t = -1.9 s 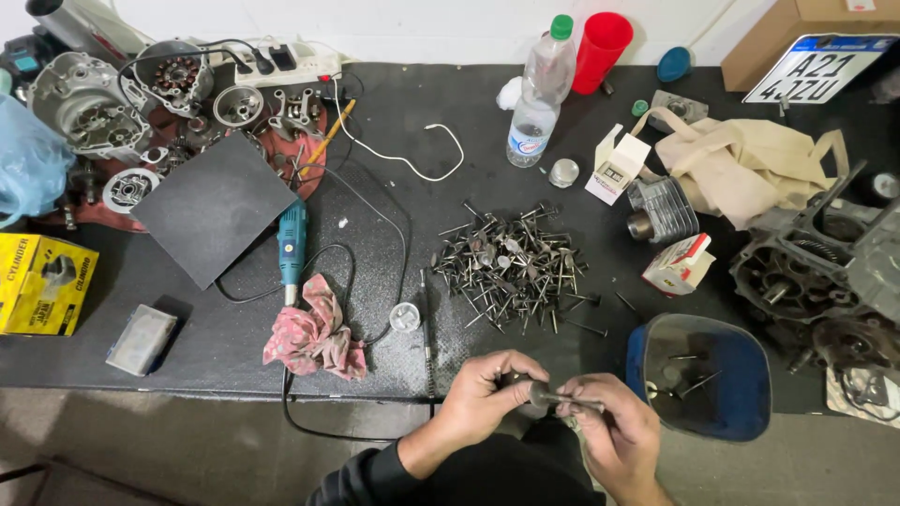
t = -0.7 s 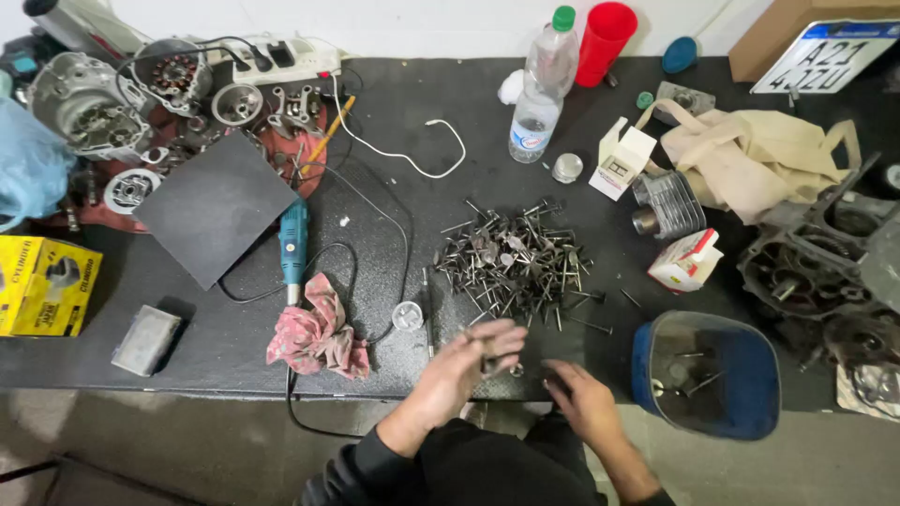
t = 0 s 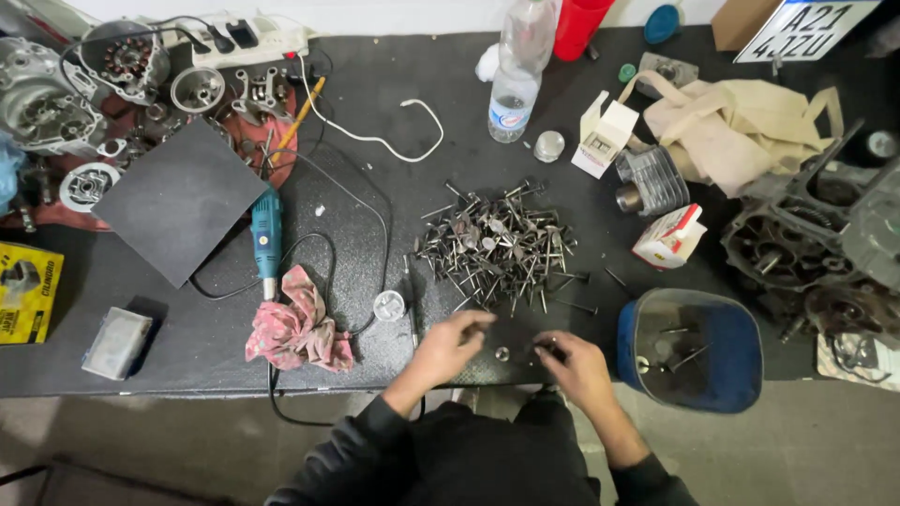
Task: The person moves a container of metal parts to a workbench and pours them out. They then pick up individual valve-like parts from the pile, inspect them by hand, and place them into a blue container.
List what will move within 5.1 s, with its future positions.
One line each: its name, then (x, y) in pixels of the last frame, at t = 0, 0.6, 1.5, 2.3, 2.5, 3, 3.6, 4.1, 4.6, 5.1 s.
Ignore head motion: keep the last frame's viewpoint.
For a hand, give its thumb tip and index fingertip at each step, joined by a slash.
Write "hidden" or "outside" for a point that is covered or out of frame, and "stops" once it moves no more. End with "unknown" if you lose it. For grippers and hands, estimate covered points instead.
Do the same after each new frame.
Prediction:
dark engine valve: (554, 350) (570, 333) (661, 332) stops
left hand: (489, 342)/(498, 311) (462, 362)/(469, 350) (464, 361)/(468, 349) (468, 355)/(471, 343) (500, 349)/(506, 337) (512, 344)/(517, 338) (519, 354)/(524, 344) (460, 364)/(463, 352) (456, 366)/(459, 355) (465, 367)/(469, 357)
right hand: (539, 351)/(541, 336) (561, 347)/(552, 323) (668, 341)/(672, 329) (565, 335)/(570, 327) (558, 370)/(556, 359) (565, 374)/(568, 361) (582, 371)/(580, 364) (533, 359)/(525, 336) (533, 358)/(527, 346) (580, 322)/(584, 300)

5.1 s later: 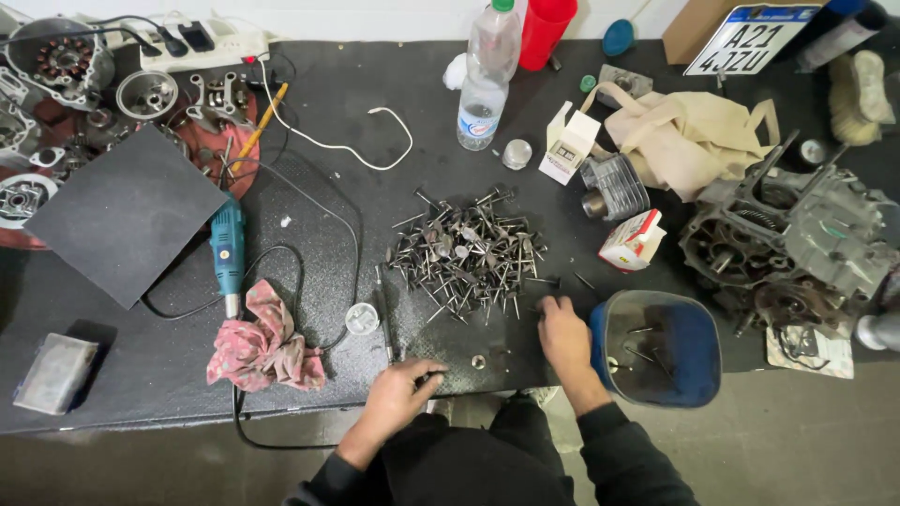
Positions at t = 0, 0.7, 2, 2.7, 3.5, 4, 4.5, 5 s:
thin engine valve: (544, 311) (613, 337) hidden hidden hidden hidden hidden hidden
black-headed engine valve: (546, 281) (546, 281) (479, 285) (534, 310) (590, 336) hidden hidden hidden
dark long-stem engine valve: hidden hidden hidden hidden hidden (486, 282) (470, 295) (475, 294)
dark steel engine valve: hidden hidden hidden hidden hidden hidden (415, 316) (448, 292)
left hand: (438, 379)/(441, 368) (439, 381)/(443, 370) (415, 389)/(416, 377) (430, 388)/(431, 377) (431, 388)/(433, 375) (417, 400)/(416, 388) (411, 334)/(408, 315) (427, 314)/(422, 310)
right hand: (546, 324)/(549, 303) (598, 336)/(598, 324) (474, 297)/(488, 276) (554, 326)/(553, 302) (609, 351)/(600, 334) (479, 295)/(482, 280) (463, 296)/(469, 286) (476, 298)/(471, 296)

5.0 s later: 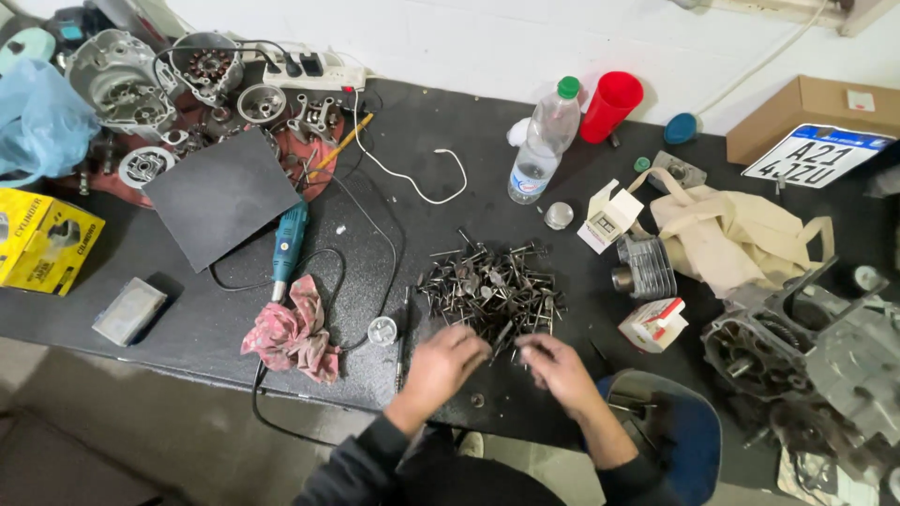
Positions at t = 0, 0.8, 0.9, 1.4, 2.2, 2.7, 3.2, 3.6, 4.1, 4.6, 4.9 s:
shiny-headed engine valve: (477, 401) (477, 401) (477, 401) (477, 401) (477, 401) (477, 401) (477, 401) (477, 401) (480, 403) (451, 389) (461, 411)
dark long-stem engine valve: (526, 347) (509, 368) (510, 369) (505, 375) (490, 386) (499, 380) (499, 380) (499, 380) (495, 390) (530, 368) (504, 397)
dark steel engine valve: (501, 339) (488, 387) (489, 389) (484, 402) (498, 396) (506, 392) (506, 392) (511, 392) (511, 386) (511, 379) (512, 374)
left hand: (483, 354)/(480, 349) (489, 386)/(482, 376) (488, 388)/(480, 377) (488, 404)/(474, 390) (429, 402)/(421, 390) (422, 408)/(415, 396) (414, 403)/(406, 392) (479, 421)/(472, 396) (479, 413)/(477, 403) (452, 392)/(460, 390) (465, 415)/(473, 414)
right hand: (527, 351)/(521, 348) (517, 368)/(510, 364) (515, 369)/(509, 367) (513, 372)/(506, 376) (489, 392)/(486, 378) (512, 373)/(502, 358) (532, 378)/(527, 364) (530, 394)/(526, 382) (498, 396)/(482, 383) (533, 357)/(528, 358) (516, 389)/(504, 379)

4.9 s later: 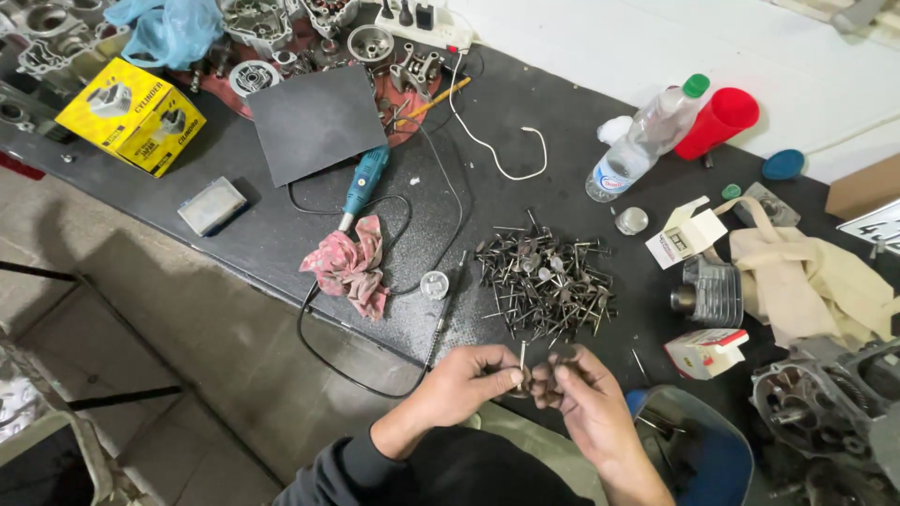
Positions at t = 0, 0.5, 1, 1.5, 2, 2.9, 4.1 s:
shiny-headed engine valve: (522, 367) (521, 381) (521, 377) (520, 375) (521, 379) (518, 409) (527, 393)
dark long-stem engine valve: (551, 372) (534, 382) (533, 380) (532, 380) (533, 384) (538, 387) (539, 401)
left hand: (517, 375)/(522, 377) (519, 386)/(519, 387) (518, 385)/(516, 386) (518, 382)/(519, 389) (516, 388)/(518, 391) (519, 407)/(515, 400) (522, 399)/(523, 412)
right hand: (565, 370)/(554, 358) (544, 368)/(534, 366) (542, 369)/(538, 372) (540, 368)/(535, 371) (541, 374)/(537, 375) (537, 398)/(542, 384) (547, 388)/(542, 391)

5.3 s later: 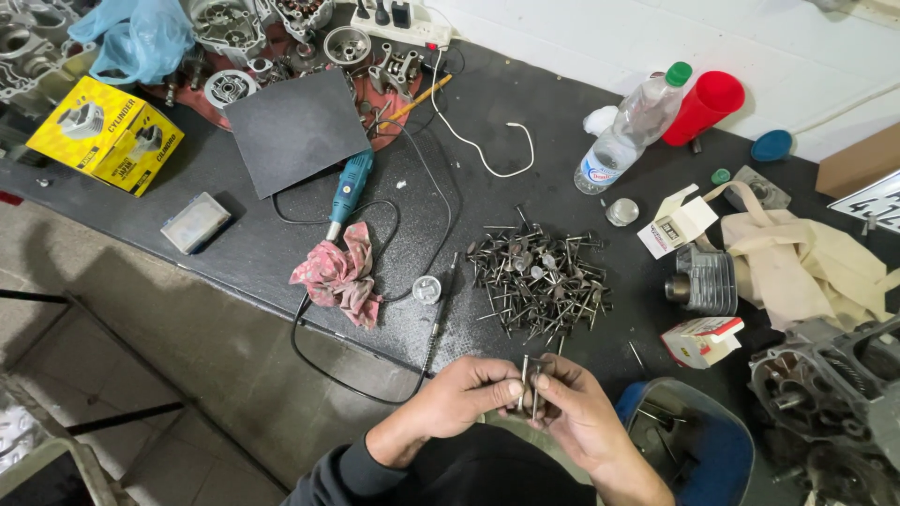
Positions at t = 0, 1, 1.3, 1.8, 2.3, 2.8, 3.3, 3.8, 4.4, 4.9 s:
left hand: (520, 387)/(526, 403) (523, 400)/(523, 411) stops
right hand: (543, 376)/(533, 374) (543, 391)/(540, 397) stops

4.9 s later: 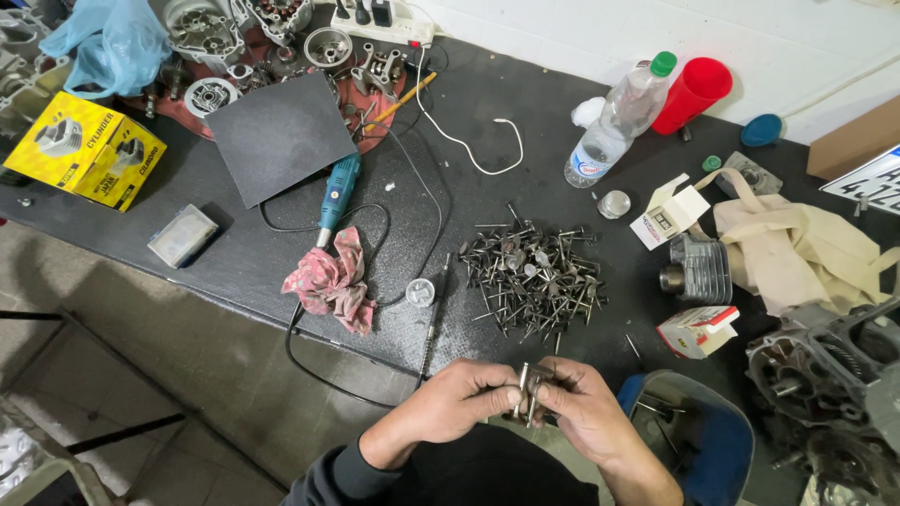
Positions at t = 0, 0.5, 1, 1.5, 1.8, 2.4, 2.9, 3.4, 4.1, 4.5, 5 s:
shiny-headed engine valve: (520, 389) (520, 396) (524, 399) (521, 390) (491, 358) (483, 356) (488, 350) (486, 353) (528, 337) (539, 355) (539, 349)
dark long-stem engine valve: (533, 398) (533, 401) (535, 403) (537, 399) (552, 390) (601, 387) (596, 407) (575, 383) (573, 351) (563, 356) (572, 349)
left hand: (519, 396)/(526, 402) (520, 401)/(520, 406) (522, 408)/(520, 411) (517, 399)/(521, 409) (491, 369)/(495, 374) (493, 360)/(485, 352) (489, 355)/(488, 348) (489, 358)/(487, 349) (526, 338)/(540, 319) (541, 358)/(540, 347) (539, 348)/(539, 341)
right hand: (539, 387)/(531, 391) (539, 395)/(533, 396) (536, 397)/(532, 400) (537, 389)/(530, 392) (564, 380)/(550, 377) (619, 396)/(617, 383) (604, 413)/(607, 403) (595, 377)/(583, 354) (583, 350)/(570, 353) (574, 354)/(565, 350) (584, 348)/(571, 350)

